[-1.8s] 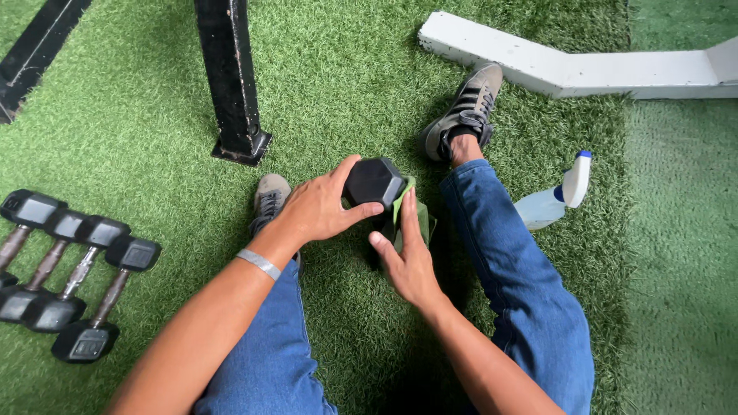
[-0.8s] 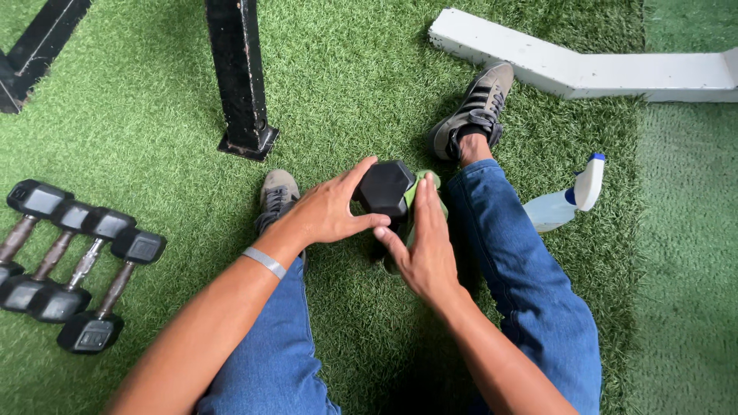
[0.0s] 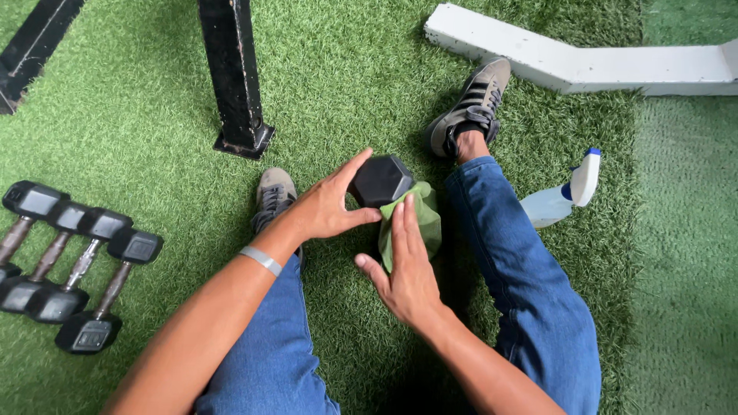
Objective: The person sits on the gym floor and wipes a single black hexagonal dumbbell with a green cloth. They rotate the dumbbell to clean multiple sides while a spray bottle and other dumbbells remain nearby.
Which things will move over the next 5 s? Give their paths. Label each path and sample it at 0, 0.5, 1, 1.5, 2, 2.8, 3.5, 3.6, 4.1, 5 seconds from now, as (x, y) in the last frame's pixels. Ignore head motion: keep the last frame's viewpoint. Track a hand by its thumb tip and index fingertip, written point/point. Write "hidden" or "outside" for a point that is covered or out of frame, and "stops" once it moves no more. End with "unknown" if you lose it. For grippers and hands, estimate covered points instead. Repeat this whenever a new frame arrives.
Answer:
green cloth: (415, 222) (409, 221) (422, 206) (427, 201) (424, 207) (412, 217) stops
left hand: (387, 219)/(371, 153) (403, 218)/(369, 165) (392, 210)/(370, 158) (392, 214)/(371, 148) (394, 213)/(370, 150) (393, 211)/(366, 150) stops
right hand: (358, 264)/(399, 207) (367, 252)/(418, 198) (381, 234)/(427, 186) (382, 223)/(430, 175) (375, 231)/(421, 191) (364, 250)/(412, 199) (386, 228)/(412, 182) (388, 231)/(413, 186) (390, 229)/(416, 185) (394, 232)/(418, 187)

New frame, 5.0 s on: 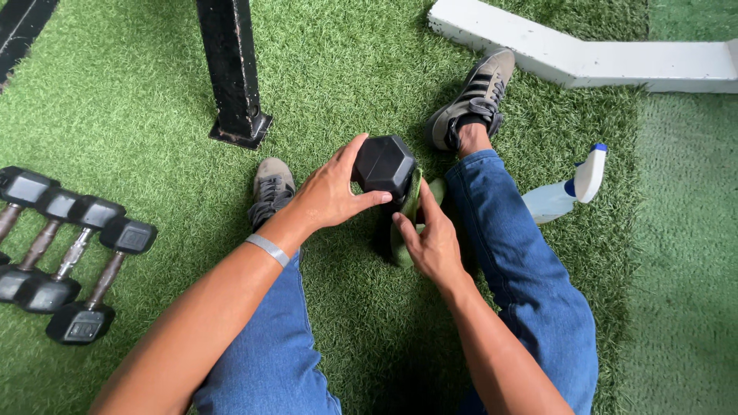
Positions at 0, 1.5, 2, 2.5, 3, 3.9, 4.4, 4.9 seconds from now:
green cloth: (411, 212) (409, 213) (408, 216) (399, 220) (397, 222) (402, 218) stops
right hand: (395, 226)/(420, 181) (397, 229)/(407, 198) (400, 229)/(407, 200) (407, 206)/(416, 176) (390, 223)/(406, 191) (407, 224)/(416, 182) (390, 247)/(400, 205) (395, 236)/(410, 188)

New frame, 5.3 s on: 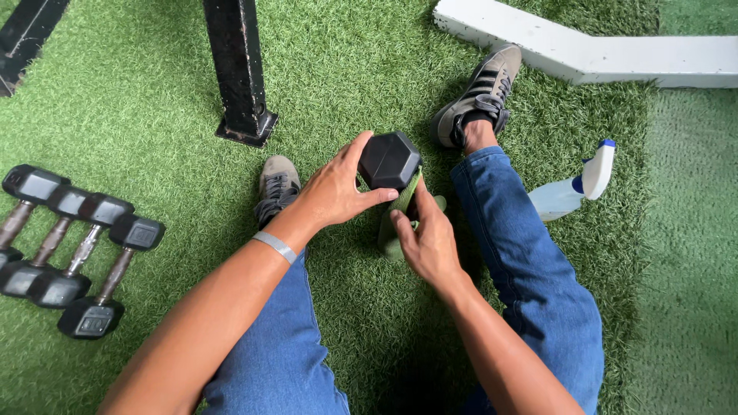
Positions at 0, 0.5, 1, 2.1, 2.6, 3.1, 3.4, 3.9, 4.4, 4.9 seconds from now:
black hexagonal dumbbell: (389, 164) (390, 163) (386, 165) (377, 192) (380, 206) (371, 203) (359, 229) (315, 225) (288, 225) (299, 223)
green cloth: (402, 210) (406, 208) (404, 214) (412, 227) (410, 228) (413, 219) (401, 230) (354, 250) (338, 237) (346, 216)
left hand: (398, 197)/(371, 137) (398, 198)/(371, 137) (396, 199)/(369, 138) (385, 232)/(365, 161) (372, 196)/(374, 171) (359, 175)/(366, 176) (340, 199)/(356, 193) (277, 207)/(305, 198) (243, 208)/(277, 199) (266, 205)/(291, 196)
right hand: (394, 219)/(418, 174) (403, 216)/(420, 171) (406, 220)/(419, 174) (374, 248)/(399, 203) (360, 259)/(415, 218) (351, 270)/(395, 218) (340, 285)/(386, 215) (322, 310)/(342, 244) (301, 301)/(312, 237) (313, 290)/(322, 217)

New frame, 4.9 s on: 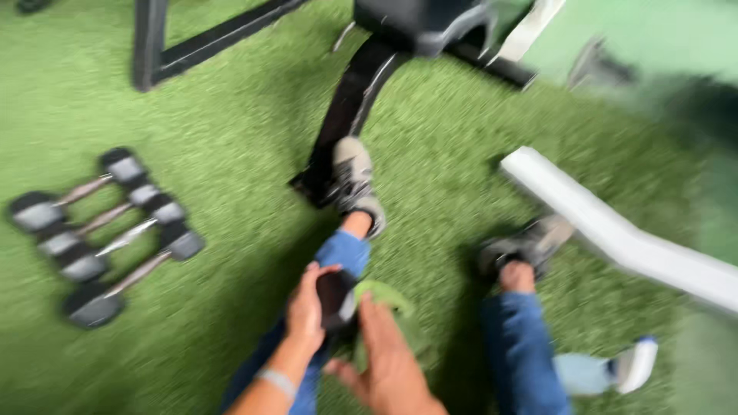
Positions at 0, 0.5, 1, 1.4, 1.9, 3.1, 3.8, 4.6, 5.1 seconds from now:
black hexagonal dumbbell: (337, 300) (353, 297) (331, 299) (330, 300) (341, 303) (334, 307) (333, 306) (334, 306) (363, 338)
green cloth: (390, 314) (400, 321) (382, 326) (388, 322) (391, 323) (386, 329) (383, 337) (388, 334) (395, 348)
left hand: (317, 272)/(340, 272) (320, 275)/(345, 276) (302, 281)/(327, 276) (303, 280)/(326, 276) (315, 278)/(337, 271) (311, 283)/(334, 282) (306, 282)/(325, 281) (312, 281)/(334, 283) (347, 289)/(381, 304)
right hand: (333, 373)/(369, 306) (363, 341)/(362, 318) (319, 373)/(359, 311) (318, 360)/(357, 302) (332, 362)/(370, 304) (309, 366)/(361, 315) (307, 386)/(353, 339) (316, 371)/(356, 324) (363, 396)/(394, 347)

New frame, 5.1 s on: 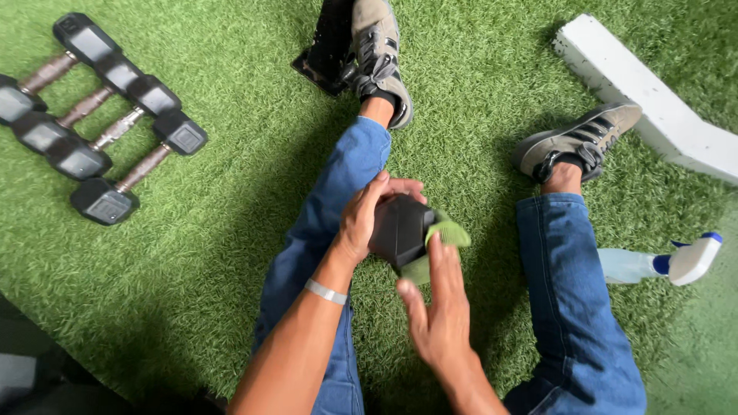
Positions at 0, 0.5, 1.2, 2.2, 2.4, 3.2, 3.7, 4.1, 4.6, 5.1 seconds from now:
black hexagonal dumbbell: (402, 231) (437, 226) (449, 220) (448, 217) (445, 214) (445, 211) (441, 206) (436, 216) (438, 210) (449, 218)
green cloth: (441, 241) (456, 255) (479, 247) (471, 185) (479, 233) (470, 207) (464, 200) (450, 189) (449, 178) (473, 192)
left hand: (383, 176)/(422, 193) (412, 170)/(452, 184) (413, 174)/(455, 189) (442, 225)/(433, 191) (441, 229)/(435, 199) (417, 205)/(443, 192) (409, 192)/(442, 192) (410, 196)/(437, 199) (416, 198)/(435, 197) (413, 199)/(441, 198)
right hand: (405, 289)/(438, 240) (441, 303)/(479, 256) (440, 283)/(485, 245) (445, 248)/(464, 188) (445, 312)/(470, 249) (434, 291)/(454, 228) (427, 309)/(449, 244) (408, 268)/(432, 206) (413, 255)/(441, 193) (439, 265)/(473, 209)

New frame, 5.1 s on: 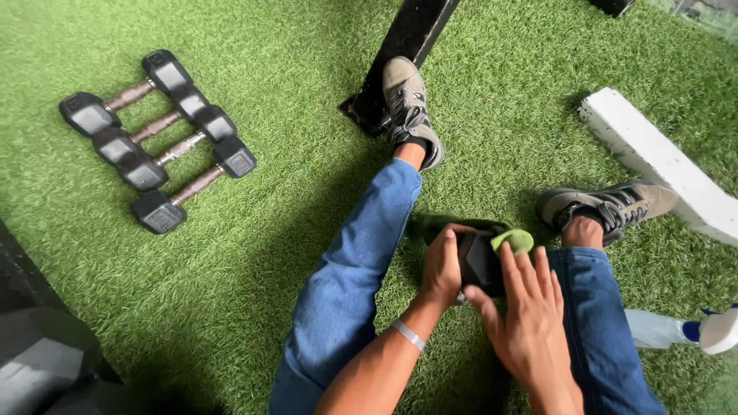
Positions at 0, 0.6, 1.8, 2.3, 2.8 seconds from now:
black hexagonal dumbbell: (482, 262) (480, 252) (472, 256) (490, 264) (471, 249)
green cloth: (507, 240) (514, 251) (498, 253) (477, 239) hidden
left hand: (449, 241)/(475, 243) (446, 231)/(471, 233) (453, 243)/(478, 247) (455, 244)/(448, 234) (428, 162)/(430, 159)
right hand: (472, 305)/(506, 255) (460, 332)/(502, 279) (440, 344)/(480, 284) (462, 273)/(457, 255) unknown

